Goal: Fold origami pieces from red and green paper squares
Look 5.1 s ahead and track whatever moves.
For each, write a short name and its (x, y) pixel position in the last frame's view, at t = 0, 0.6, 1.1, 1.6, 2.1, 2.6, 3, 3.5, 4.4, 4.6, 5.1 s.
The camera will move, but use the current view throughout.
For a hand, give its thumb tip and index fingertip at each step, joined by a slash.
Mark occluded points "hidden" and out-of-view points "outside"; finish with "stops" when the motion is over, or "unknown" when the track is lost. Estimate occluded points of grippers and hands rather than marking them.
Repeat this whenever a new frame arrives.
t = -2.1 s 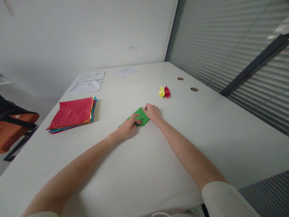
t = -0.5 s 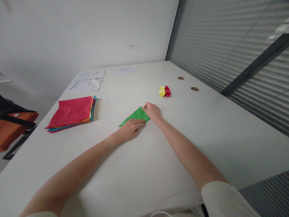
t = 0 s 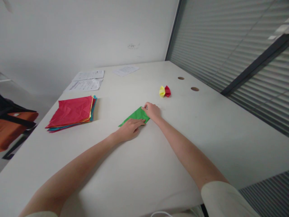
left hand: (137, 128)/(146, 125) (137, 128)/(145, 125) (137, 128)/(147, 123) (139, 129)/(147, 124) (142, 129)/(147, 122) (144, 130)/(146, 122) stops
right hand: (143, 108)/(145, 108) (142, 108)/(145, 108) (142, 108)/(145, 109) (142, 108)/(145, 108) (142, 108)/(145, 109) (142, 107)/(145, 108) (145, 111)/(150, 112) (145, 118)/(149, 110) (147, 129)/(145, 123) (147, 129)/(145, 123) (150, 123)/(149, 120)

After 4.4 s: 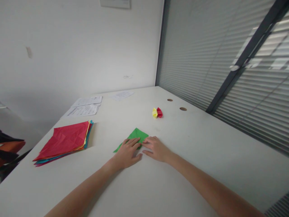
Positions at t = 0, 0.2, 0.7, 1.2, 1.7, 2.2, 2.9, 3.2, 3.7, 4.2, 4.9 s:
green origami paper: (136, 135) (137, 135) (136, 135) (136, 136) (136, 135) (137, 135) (135, 137) (135, 140) (135, 138) (141, 142) (144, 145)
left hand: (141, 155)/(142, 147) (141, 155)/(142, 149) (141, 155)/(140, 152) (141, 155)/(141, 151) (141, 155)/(141, 151) (140, 155)/(139, 153) (141, 155)/(138, 152) (141, 154)/(139, 148) (135, 144)/(136, 145) (133, 144)/(131, 133) (137, 151)/(142, 149)
right hand: (142, 153)/(140, 146) (143, 153)/(141, 147) (145, 146)/(144, 143) (143, 153)/(142, 150) (143, 150)/(142, 146) (150, 140)/(148, 138) (148, 142)/(147, 141) (143, 157)/(141, 150) (146, 144)/(145, 134) (148, 145)/(147, 135) (153, 155)/(152, 156)

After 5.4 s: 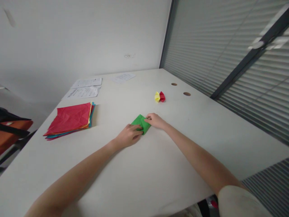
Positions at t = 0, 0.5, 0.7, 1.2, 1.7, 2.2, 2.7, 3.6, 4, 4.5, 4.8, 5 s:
left hand: (140, 135)/(143, 135) (137, 134)/(146, 131) (140, 135)/(145, 136) (137, 134)/(146, 133) (137, 133)/(146, 133) (132, 131)/(142, 129) (136, 134)/(144, 133) (141, 137)/(145, 138) stops
right hand: (145, 120)/(146, 121) (146, 119)/(146, 119) (146, 119)/(146, 118) (144, 120)/(143, 118) (144, 122)/(142, 117) (144, 122)/(142, 117) (146, 117)/(145, 112) (145, 118)/(143, 118) stops

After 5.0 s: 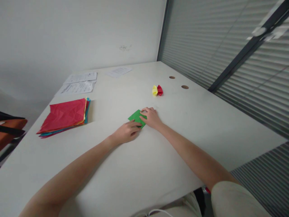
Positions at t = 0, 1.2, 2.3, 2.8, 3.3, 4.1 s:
left hand: (137, 131)/(141, 132) (134, 129)/(143, 126) (133, 127)/(142, 127) (138, 129)/(144, 130) stops

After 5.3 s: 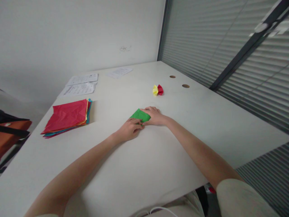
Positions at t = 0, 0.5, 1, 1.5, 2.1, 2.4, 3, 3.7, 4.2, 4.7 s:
green origami paper: (140, 116) (141, 116) (140, 117) (139, 116) (142, 117) (141, 118) (135, 111) (135, 119) (135, 124) (142, 125)
left hand: (139, 129)/(143, 130) (140, 128)/(143, 130) (140, 129)/(144, 130) (140, 130)/(142, 131) (136, 126)/(139, 119) (135, 125)/(133, 112) (124, 106)/(130, 109) (124, 107)/(130, 110) (128, 109)/(135, 112) (135, 113)/(133, 110)
right hand: (142, 125)/(140, 110) (152, 109)/(151, 103) (156, 123)/(146, 123) (150, 121)/(141, 124) (148, 115)/(147, 112) (148, 120)/(147, 116) (146, 119)/(145, 120) (141, 125)/(135, 121) (139, 130)/(131, 131) (142, 133)/(136, 134)

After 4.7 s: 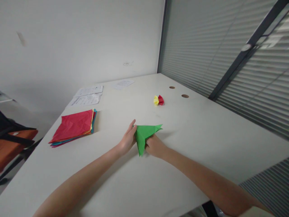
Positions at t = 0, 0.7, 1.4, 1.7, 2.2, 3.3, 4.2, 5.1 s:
green origami paper: (144, 134) (139, 128) (142, 134) (142, 134) (141, 138) (151, 127) (144, 135) (135, 127)
left hand: (137, 123)/(135, 119) (132, 120)/(135, 125) (139, 126)/(141, 126) (140, 126)/(142, 126) (142, 131)/(141, 134) (140, 131)/(138, 133) (138, 122)/(141, 128) (134, 123)/(131, 127)
right hand: (144, 143)/(138, 143) (153, 122)/(156, 114) (155, 118)/(152, 121) (151, 121)/(149, 123) (153, 118)/(153, 119) (153, 120)/(154, 122) (147, 127)/(147, 129) (148, 128)/(148, 130)

